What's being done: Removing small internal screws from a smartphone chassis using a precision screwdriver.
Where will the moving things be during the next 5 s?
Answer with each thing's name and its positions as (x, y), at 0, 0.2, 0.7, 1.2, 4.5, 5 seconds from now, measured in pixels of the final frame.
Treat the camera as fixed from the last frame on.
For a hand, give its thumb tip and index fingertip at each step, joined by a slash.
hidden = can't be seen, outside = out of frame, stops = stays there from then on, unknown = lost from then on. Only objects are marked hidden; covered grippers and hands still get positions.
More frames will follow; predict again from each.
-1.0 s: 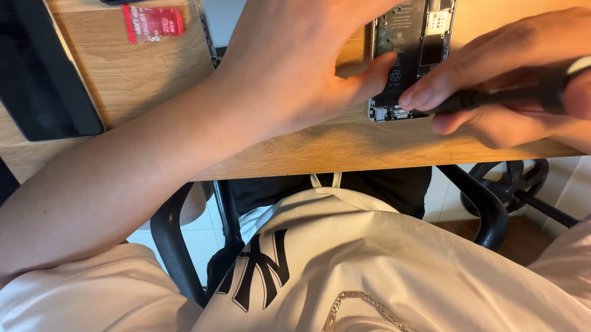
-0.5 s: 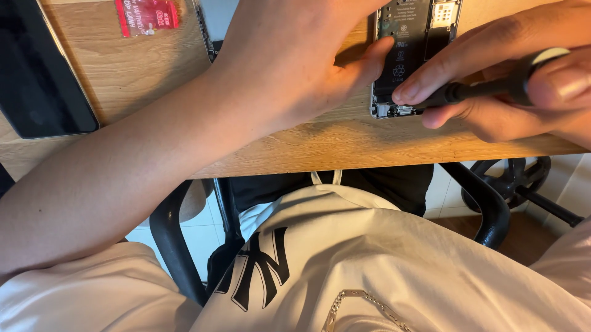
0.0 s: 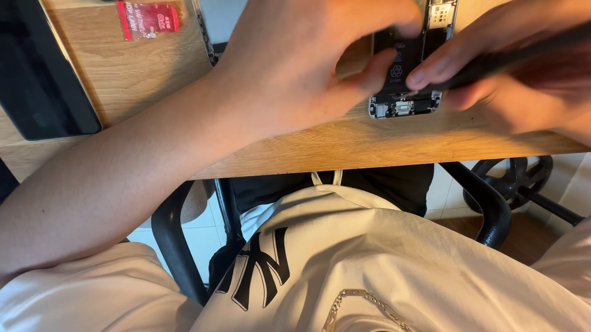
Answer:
black precision screwdriver: (499, 61) (494, 36) (491, 31) (491, 36) hidden hidden
left hand: (388, 56)/(399, 51) (391, 69)/(407, 66) (404, 75)/(403, 71) (403, 73)/(402, 73) (384, 71)/(411, 19) (380, 22)/(349, 30)
right hand: (454, 91)/(428, 73) (500, 52)/(474, 34) (485, 27)/(471, 27) (479, 36)/(475, 34) unknown

